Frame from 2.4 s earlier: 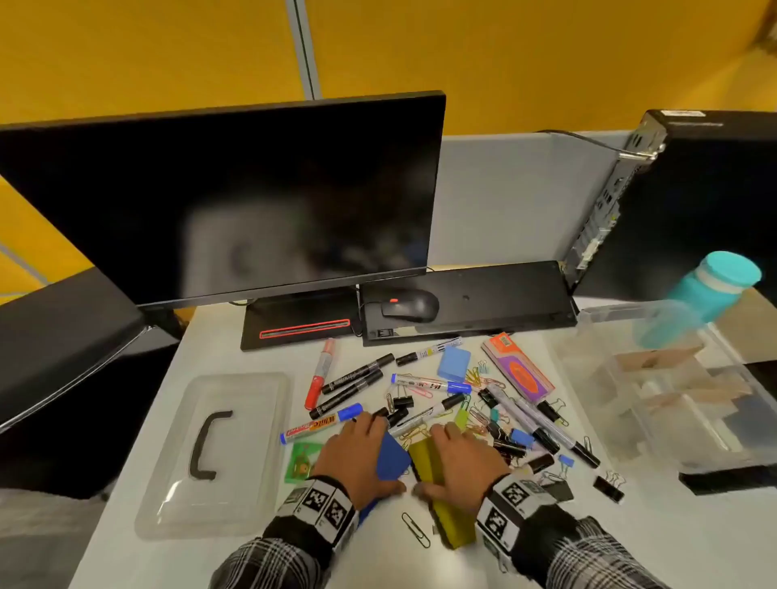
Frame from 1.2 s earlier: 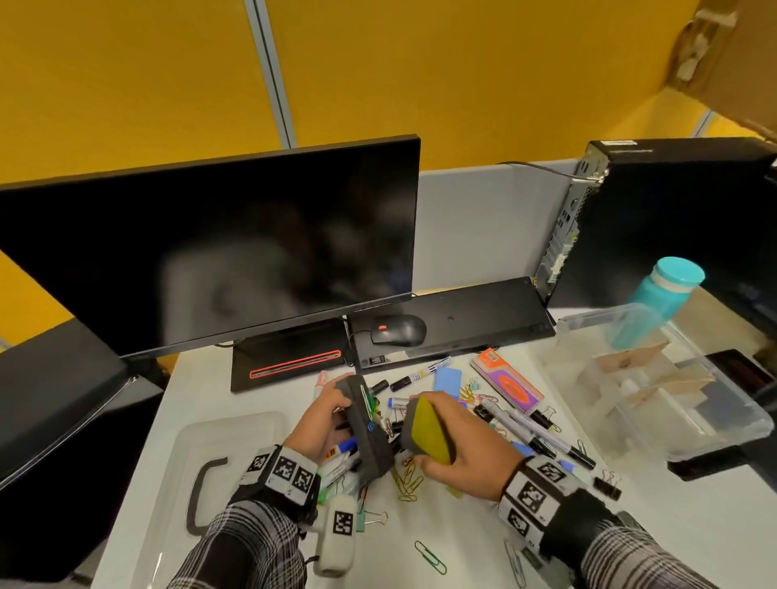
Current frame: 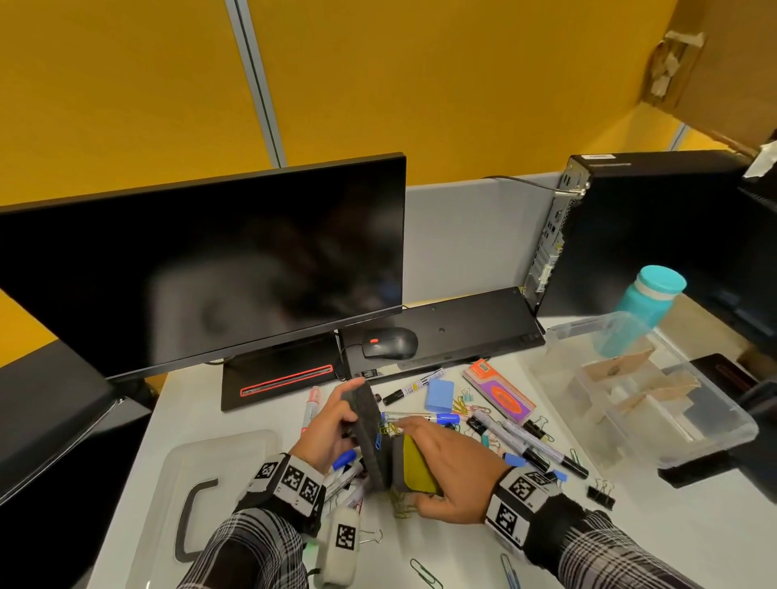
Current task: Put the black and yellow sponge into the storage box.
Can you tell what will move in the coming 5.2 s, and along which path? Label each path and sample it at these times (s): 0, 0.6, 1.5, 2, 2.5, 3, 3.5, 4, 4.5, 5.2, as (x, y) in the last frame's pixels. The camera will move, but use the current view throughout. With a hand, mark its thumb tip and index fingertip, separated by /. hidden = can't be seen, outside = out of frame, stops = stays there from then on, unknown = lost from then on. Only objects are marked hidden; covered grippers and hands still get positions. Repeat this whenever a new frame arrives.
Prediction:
blue-backed black sponge eraser: (368, 435) (372, 435) (368, 436) (370, 434) (372, 437) (385, 432) (376, 436) (367, 433) (372, 448) (383, 446)
black and yellow sponge eraser: (413, 464) (403, 477) (411, 487) (413, 485) (426, 457) (433, 418) (400, 428) (384, 425) (388, 443) (397, 435)
orange and purple eraser box: (499, 391) (499, 391) (499, 391) (499, 391) (499, 391) (499, 391) (499, 391) (499, 391) (499, 391) (492, 365)
left hand: (358, 414)/(369, 382) (357, 413)/(371, 385) (356, 410)/(368, 392) (362, 409)/(368, 385) (355, 414)/(368, 385) (378, 408)/(383, 381) (381, 417)/(386, 369) (368, 412)/(368, 372) (380, 427)/(373, 388) (379, 430)/(372, 392)
right hand: (404, 494)/(394, 426) (398, 509)/(387, 441) (404, 513)/(392, 431) (404, 515)/(394, 438) (410, 473)/(413, 436) (444, 386)/(424, 377) (400, 387)/(391, 381) (392, 438)/(383, 397) (464, 432)/(456, 423) (489, 388)/(503, 372)

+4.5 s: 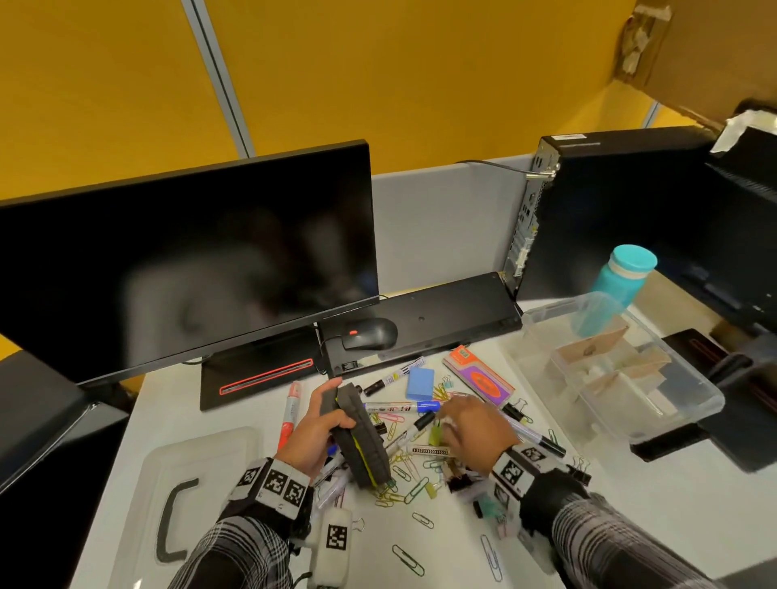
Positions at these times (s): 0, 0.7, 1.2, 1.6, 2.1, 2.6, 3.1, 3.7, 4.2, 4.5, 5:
blue-backed black sponge eraser: (350, 440) (360, 437) (375, 426) (369, 434) (399, 393) (481, 350) (587, 315) (580, 331) hidden hidden hidden
black and yellow sponge eraser: (365, 434) (374, 426) (389, 415) (381, 418) (404, 378) (482, 334) (585, 299) (576, 317) (574, 336) (565, 339) (558, 340)
orange and purple eraser box: (478, 375) (469, 351) (392, 382) (375, 390) (403, 357) (484, 315) (582, 284) (575, 303) (572, 325) (566, 328) (559, 330)
left hand: (357, 419)/(349, 380) (356, 421)/(348, 384) (369, 407)/(365, 366) (369, 393)/(359, 357) (395, 359)/(374, 344) (454, 287)/(450, 321) (578, 327)/(547, 286) (570, 337)/(543, 304) (566, 335)/(546, 338) (570, 339)/(537, 356) (568, 336)/(536, 343)
right hand: (442, 419)/(434, 410) (467, 374)/(482, 357) (398, 410)/(389, 379) (393, 409)/(376, 382) (424, 411)/(420, 353) (511, 353)/(487, 307) (614, 309)/(588, 280) (601, 326)/(581, 296) (595, 319)/(584, 299) (583, 326)/(585, 332) (569, 328)/(572, 335)

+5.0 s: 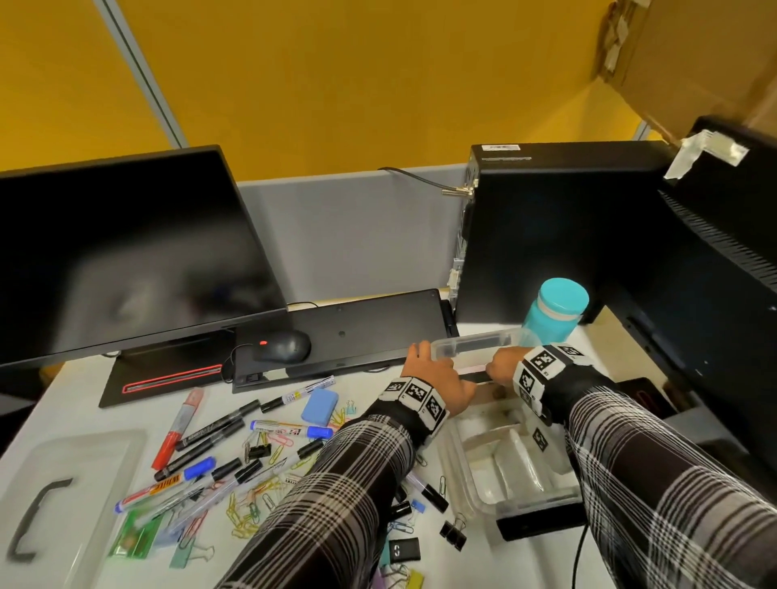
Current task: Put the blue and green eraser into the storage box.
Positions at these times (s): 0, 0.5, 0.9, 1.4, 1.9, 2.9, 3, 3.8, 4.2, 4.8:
small blue eraser box: (319, 407) (319, 407) (319, 407) (310, 408) (337, 407) (459, 367) (457, 367) (460, 376) (468, 375) (468, 375)
small green eraser box: (135, 534) (135, 534) (135, 534) (140, 531) (130, 491) (302, 434) (305, 435) (298, 432) (363, 398) (511, 353)
left hand: (469, 378)/(444, 378) (342, 393)/(355, 379) (196, 480)/(178, 456) (157, 535)/(148, 483) (141, 510)/(155, 461) (315, 448)/(319, 398) (317, 449)/(322, 398) (312, 449)/(317, 400) (379, 411)/(368, 348) (469, 410)/(451, 358)
right hand: (487, 365)/(494, 371) (485, 368)/(492, 371) (361, 383)/(365, 389) (307, 417)/(313, 387) (320, 424)/(341, 392) (459, 363)/(480, 360) (453, 359)/(478, 363) (463, 364)/(478, 362) (464, 349)/(467, 356) (512, 348)/(522, 341)

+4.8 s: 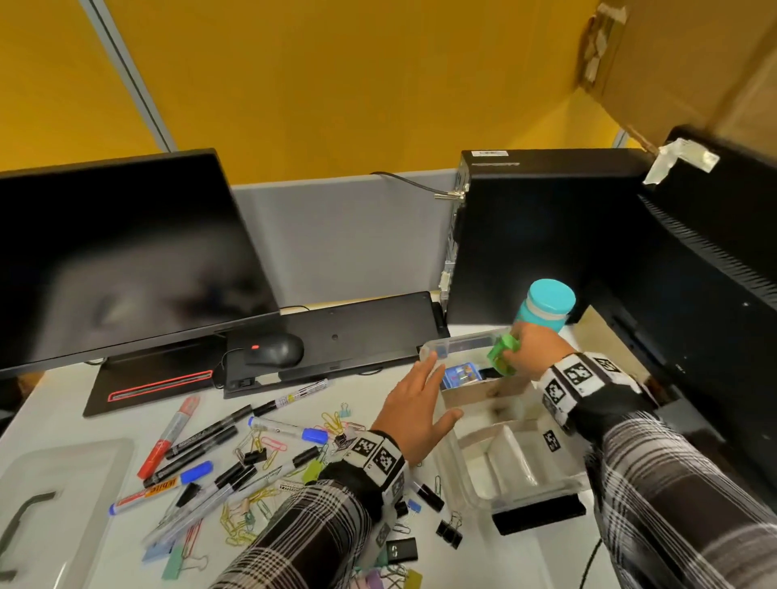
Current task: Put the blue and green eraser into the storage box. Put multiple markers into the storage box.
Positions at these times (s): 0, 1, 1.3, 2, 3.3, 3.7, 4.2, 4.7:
small green eraser box: (503, 352) (482, 367) (482, 368) (495, 367) stops
white marker with blue cap: (289, 430) (289, 430) (289, 430) (289, 430) (281, 430) (312, 369) (478, 392) (481, 408)
white marker with black cap: (282, 471) (282, 471) (282, 471) (282, 471) hidden (333, 363) (495, 378) (491, 394)
pair of grey markers with black caps: (200, 504) (200, 504) (200, 504) (258, 463) (227, 474) (242, 440) (301, 439) (309, 437)
left hand: (463, 408)/(445, 358) (457, 408)/(442, 364) (457, 408)/(442, 365) (253, 470)/(266, 449) (194, 484)/(201, 473) (221, 448)/(224, 454) (289, 450)/(288, 453) (298, 450)/(297, 457)
right hand: (503, 348)/(513, 341) (481, 362)/(491, 352) (486, 359)/(495, 353) (374, 381)/(374, 385) (303, 441)/(304, 419) (342, 376)/(341, 364) (516, 388)/(507, 373) (501, 397)/(497, 382)

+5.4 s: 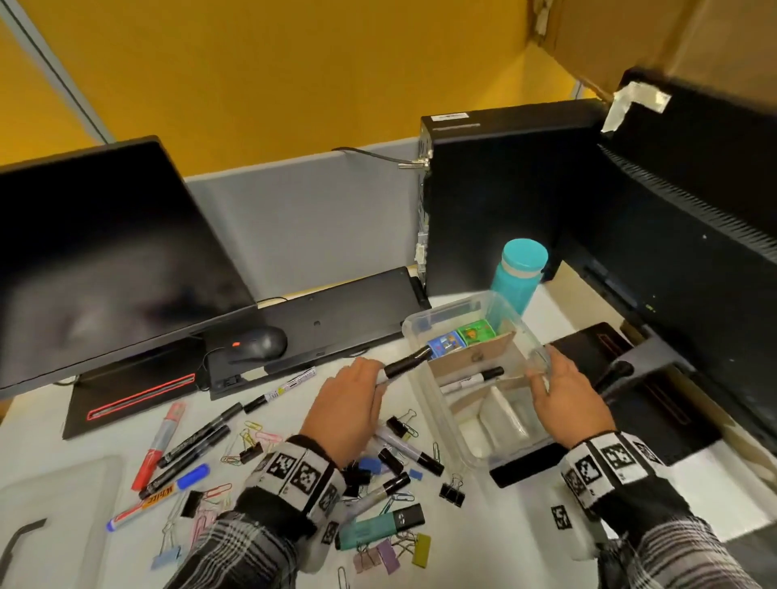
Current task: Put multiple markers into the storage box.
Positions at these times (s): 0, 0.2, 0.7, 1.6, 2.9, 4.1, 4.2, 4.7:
pair of grey markers with black caps: (393, 369) (468, 370) (485, 381) (485, 381) (485, 381) hidden hidden hidden
black-capped marker with printed label: hidden hidden hidden (346, 475) (375, 434) (328, 412) (332, 415) (402, 373)
teal highlighter: (380, 526) (380, 526) (380, 526) (369, 532) (361, 500) (477, 368) hidden hidden
grey marker with black cap: (374, 497) hidden hidden (345, 517) (327, 511) (467, 385) stops
left hand: (387, 378)/(388, 376) (453, 365)/(457, 354) (485, 350)/(502, 339) (326, 481)/(326, 464) (340, 421)/(351, 408) (302, 424)/(304, 414) (308, 426)/(310, 415) (388, 384)/(391, 372)
right hand: (530, 371)/(544, 350) (529, 370)/(549, 350) (530, 371)/(548, 351) (372, 532)/(363, 500) (373, 501)/(354, 467) (473, 371)/(460, 353) (472, 364)/(456, 347) (512, 367)/(525, 334)

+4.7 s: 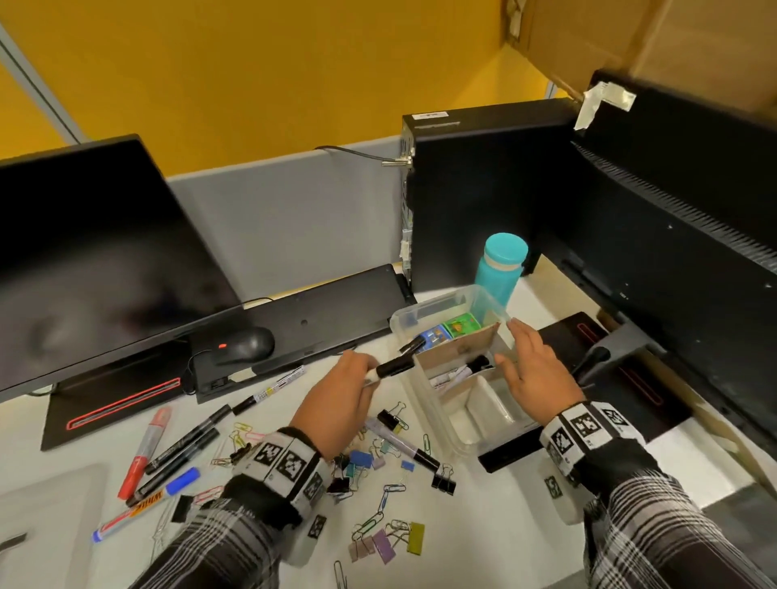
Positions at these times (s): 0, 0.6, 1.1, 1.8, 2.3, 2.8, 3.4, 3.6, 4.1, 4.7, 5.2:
black-capped marker with printed label: (391, 368) (485, 342) hidden hidden hidden hidden hidden hidden hidden hidden hidden
slim white marker with yellow label: (270, 390) (270, 390) (270, 390) (270, 390) (270, 390) (276, 403) (267, 391) (272, 407) (184, 440) (223, 398) (321, 457)
black marker: (188, 438) (188, 438) (188, 438) (188, 438) (188, 438) (188, 438) (188, 438) (188, 438) (167, 455) (202, 424) (312, 488)
black marker: (174, 466) (174, 466) (174, 466) (174, 466) (174, 466) (170, 459) (192, 444) (205, 449) (124, 453) (167, 439) (251, 411)
blue-capped marker with orange label: (146, 504) (146, 504) (146, 504) (146, 504) (146, 504) (143, 499) (174, 458) (173, 466) (81, 480) (124, 463) (224, 431)
left hand: (378, 377)/(381, 365) (474, 352)/(463, 340) (463, 348)/(468, 340) (280, 420)/(292, 415) (145, 499)/(159, 491) (151, 498)/(157, 482) (176, 459)/(183, 442) (175, 468)/(180, 452) (76, 501)/(95, 469) (125, 477)/(136, 449) (219, 442)/(222, 431)
right hand: (497, 356)/(508, 324) (506, 354)/(508, 325) (506, 356)/(506, 332) (412, 374)/(407, 354) (297, 421)/(287, 402) (265, 419)/(256, 398) (266, 404)/(274, 399) (269, 420)/(280, 409) (209, 423)/(190, 413) (227, 399)/(233, 387) (353, 442)/(327, 431)

